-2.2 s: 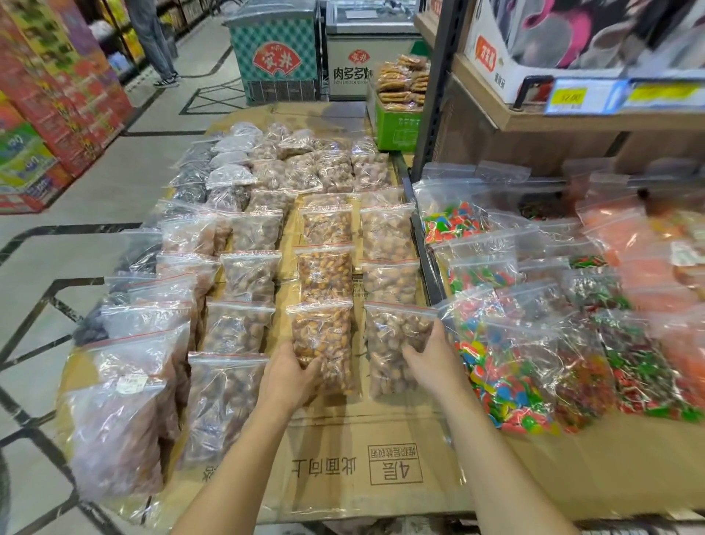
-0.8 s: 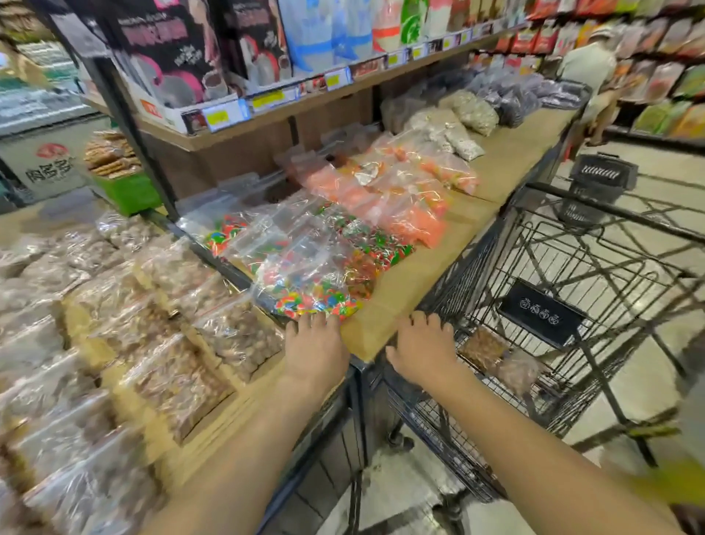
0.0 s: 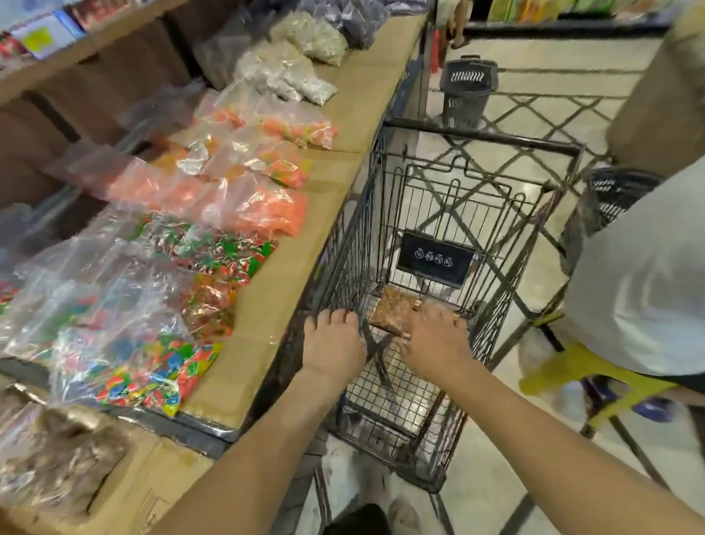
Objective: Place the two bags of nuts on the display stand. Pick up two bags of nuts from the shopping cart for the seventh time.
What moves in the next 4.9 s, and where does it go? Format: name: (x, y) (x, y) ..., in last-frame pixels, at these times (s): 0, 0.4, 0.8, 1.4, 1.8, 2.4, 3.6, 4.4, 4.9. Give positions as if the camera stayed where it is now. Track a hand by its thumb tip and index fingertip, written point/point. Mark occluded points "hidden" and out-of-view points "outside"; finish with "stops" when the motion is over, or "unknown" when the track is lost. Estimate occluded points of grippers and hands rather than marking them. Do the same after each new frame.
clear bag of almonds: (394, 310) (394, 310) (394, 310) (394, 310) (395, 310) (384, 305) (283, 345) outside outside
clear bag of pale round nuts: (443, 317) (443, 317) (443, 317) (443, 317) (431, 323) (432, 321) (395, 309) (91, 475) (84, 506)
left hand: (361, 340)/(350, 314) (380, 303)/(374, 286) (387, 295)/(383, 287) (397, 302)/(383, 300) (400, 310)/(382, 309) (390, 310)/(381, 308) (301, 348)/(277, 337) outside outside
right hand: (404, 347)/(411, 312) (412, 311)/(427, 291) (414, 300)/(427, 287) (421, 303)/(447, 311) (420, 308)/(433, 321) (423, 313)/(436, 312) (386, 305)/(401, 287) outside/(64, 437) outside/(51, 507)

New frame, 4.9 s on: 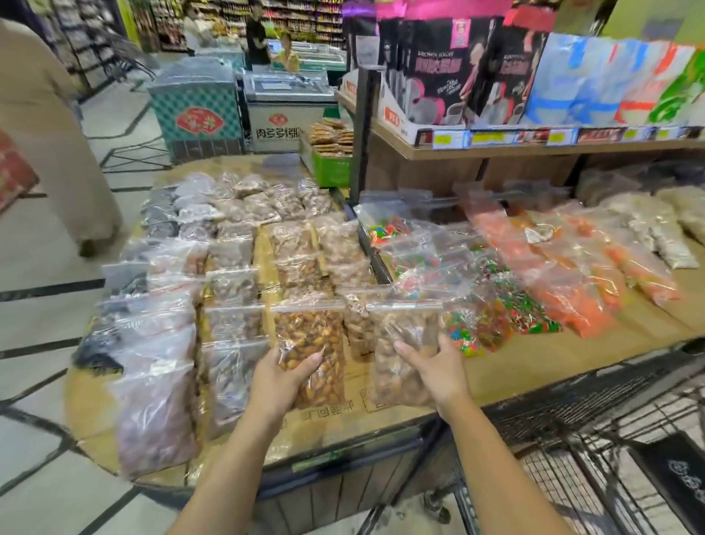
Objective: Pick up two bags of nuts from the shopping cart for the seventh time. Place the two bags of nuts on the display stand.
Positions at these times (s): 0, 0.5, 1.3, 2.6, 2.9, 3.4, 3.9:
clear bag of pale round nuts: (360, 320) (360, 320) (360, 320) (365, 305) (362, 306) stops
clear bag of almonds: (310, 355) (319, 368) (309, 378) (306, 372) stops
clear bag of pale round nuts: (403, 355) (378, 365) (369, 369) (370, 387) stops
left hand: (320, 355)/(309, 346) (332, 365)/(323, 361) (326, 365)/(285, 365) (365, 306)/(344, 303) (365, 301)/(342, 292) (364, 305)/(351, 302) (349, 268)/(327, 275)
right hand: (394, 344)/(414, 341) (378, 342)/(397, 329) (374, 346)/(391, 335) (381, 302)/(381, 302) (371, 302)/(376, 300) (369, 291)/(372, 291) (360, 268)/(365, 274)

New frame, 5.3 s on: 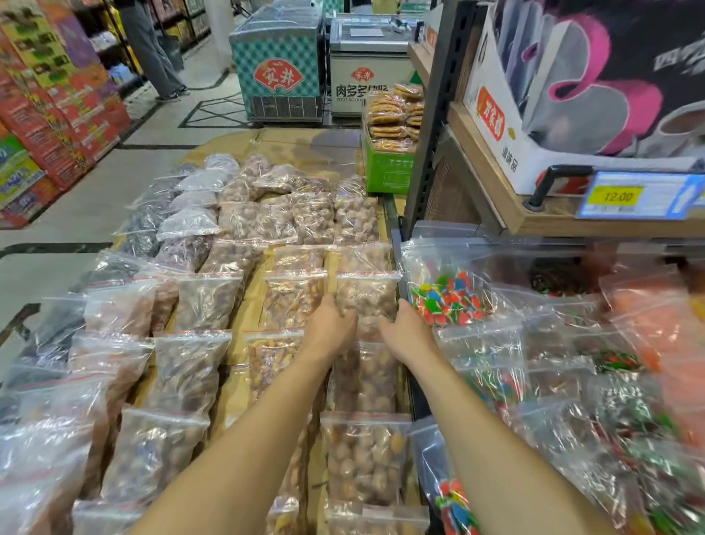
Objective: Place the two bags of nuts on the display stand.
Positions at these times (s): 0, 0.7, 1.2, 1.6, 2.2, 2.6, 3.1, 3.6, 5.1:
clear bag of almonds: (289, 463) (289, 463) (289, 463) (289, 463) (289, 463) (289, 463) (289, 463) (265, 457) (268, 453)
clear bag of almonds: (282, 521) (282, 521) (282, 521) (282, 521) (282, 521) (282, 521) (282, 521) (282, 521) outside
left hand: (349, 312)/(335, 298) (356, 298)/(339, 277) (275, 310)/(256, 297) (277, 317)/(270, 301) (261, 353)/(235, 333) (258, 364)/(240, 339) (249, 396)/(235, 367) (242, 467)/(231, 436) outside
right hand: (381, 313)/(401, 297) (374, 300)/(395, 275) (300, 309)/(320, 296) (296, 310)/(321, 289) (283, 343)/(321, 310) (279, 364)/(319, 337) (266, 398)/(309, 365) (269, 461)/(311, 437) outside/(302, 528)

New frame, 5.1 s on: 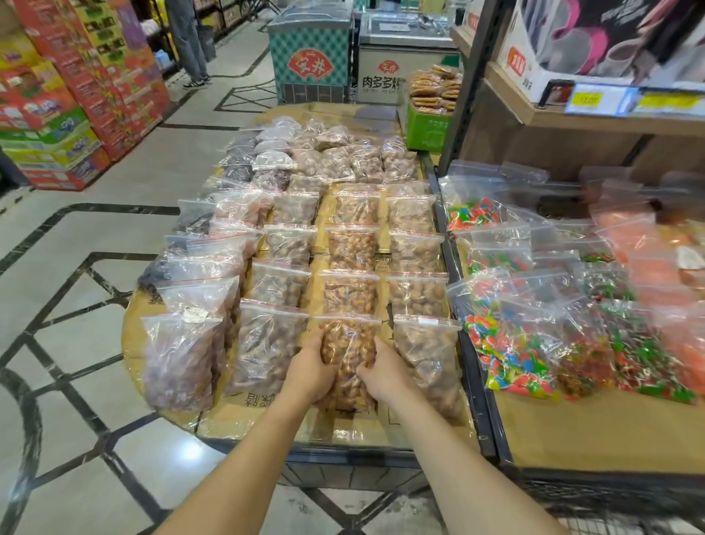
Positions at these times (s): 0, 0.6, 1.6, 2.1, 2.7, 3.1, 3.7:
clear bag of dark brown nuts: (266, 350) (280, 345) (283, 366) stops
left hand: (332, 365)/(324, 327) (270, 348)/(246, 322) (270, 293)/(257, 276) (276, 287)/(264, 279) (286, 258)/(271, 253) (277, 247)/(268, 238) (282, 240)/(276, 241)
right hand: (358, 366)/(379, 330) (286, 348)/(305, 333) (288, 303)/(315, 288) (279, 289)/(296, 285) (294, 266)/(315, 261) (297, 239)/(311, 235) (293, 240)/(310, 231)

